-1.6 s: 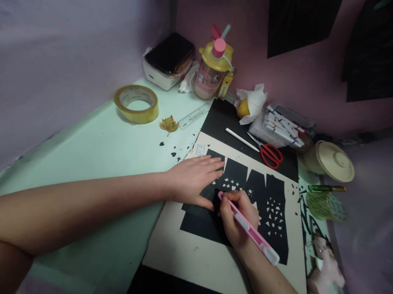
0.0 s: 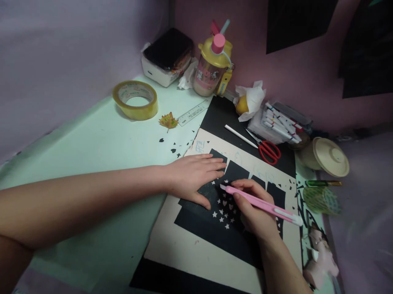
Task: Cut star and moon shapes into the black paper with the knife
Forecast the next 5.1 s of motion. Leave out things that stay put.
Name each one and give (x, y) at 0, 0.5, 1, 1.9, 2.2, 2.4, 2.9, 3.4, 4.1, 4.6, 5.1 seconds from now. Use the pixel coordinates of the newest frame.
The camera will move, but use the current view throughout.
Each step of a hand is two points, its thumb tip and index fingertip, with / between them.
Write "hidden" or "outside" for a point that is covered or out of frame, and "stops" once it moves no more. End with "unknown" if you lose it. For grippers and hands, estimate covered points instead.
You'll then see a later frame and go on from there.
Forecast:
pink craft knife: (261, 204) (254, 203) (253, 202) (252, 202) (253, 202) (253, 201) (253, 200) (268, 206) (255, 211) (253, 210) (251, 211)
right hand: (234, 191)/(233, 189) (228, 195)/(230, 198) (227, 194)/(229, 197) (227, 192)/(229, 197) (227, 192)/(229, 197) (227, 192)/(230, 197) (226, 190)/(229, 195) (238, 194)/(233, 192) (227, 194)/(225, 196) stops

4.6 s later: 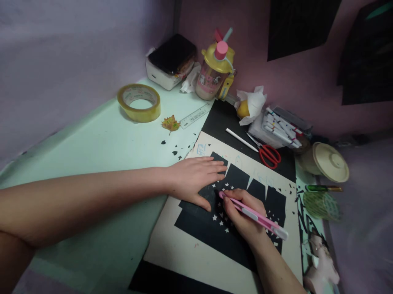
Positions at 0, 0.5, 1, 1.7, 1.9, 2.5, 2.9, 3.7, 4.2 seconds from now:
pink craft knife: (253, 214) (251, 215) (244, 231) (243, 235) (244, 235) (243, 234) (242, 234) (247, 230) (252, 222)
right hand: (226, 197)/(224, 198) (226, 199)/(223, 200) (221, 203)/(217, 201) (221, 203)/(220, 210) (221, 202)/(222, 212) (221, 203)/(219, 208) (222, 203)/(219, 207) (224, 201)/(222, 208) (226, 200)/(222, 202)

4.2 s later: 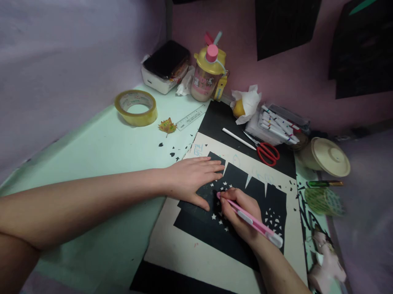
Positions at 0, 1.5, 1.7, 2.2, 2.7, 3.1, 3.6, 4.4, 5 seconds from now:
pink craft knife: (249, 219) (251, 205) (253, 205) (251, 204) (252, 205) (252, 207) (254, 207) (256, 210) (252, 208)

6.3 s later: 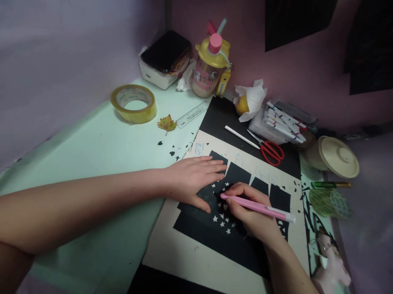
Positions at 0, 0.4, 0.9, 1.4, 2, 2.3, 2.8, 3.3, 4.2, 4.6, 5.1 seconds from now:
pink craft knife: (257, 207) (256, 208) (256, 207) (257, 206) (256, 207) (257, 207) (257, 207) (256, 207) (257, 207) (257, 215) (253, 220)

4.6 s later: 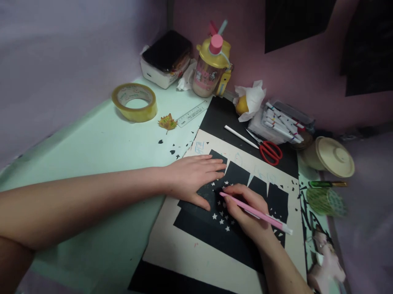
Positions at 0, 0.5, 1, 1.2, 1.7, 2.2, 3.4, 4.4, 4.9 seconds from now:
pink craft knife: (255, 212) (252, 217) (246, 241) (243, 246) (233, 256) (232, 258) (237, 251) (239, 252) (235, 253)
black paper with cut-out shapes: (233, 212) (235, 209) (239, 214) (239, 215) (241, 212) (242, 212) (245, 215) stops
left hand: (210, 211)/(224, 176) (211, 209)/(224, 177) (211, 194)/(220, 181) (212, 192)/(225, 189) (212, 194)/(222, 192) (212, 193)/(223, 193) (211, 197)/(213, 199) stops
right hand: (226, 196)/(224, 195) (225, 196)/(223, 196) (223, 210)/(221, 208) (223, 213)/(220, 210) (219, 212)/(216, 219) (219, 212)/(216, 218) (221, 211)/(218, 214) stops

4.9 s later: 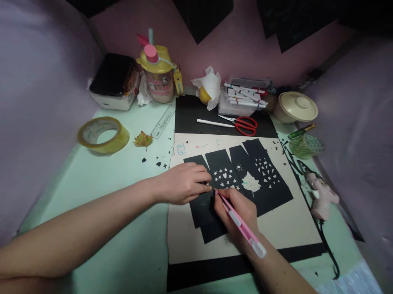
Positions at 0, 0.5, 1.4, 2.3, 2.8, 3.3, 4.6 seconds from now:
pink craft knife: (240, 223) (239, 228) (242, 222) (243, 223) (246, 218) stops

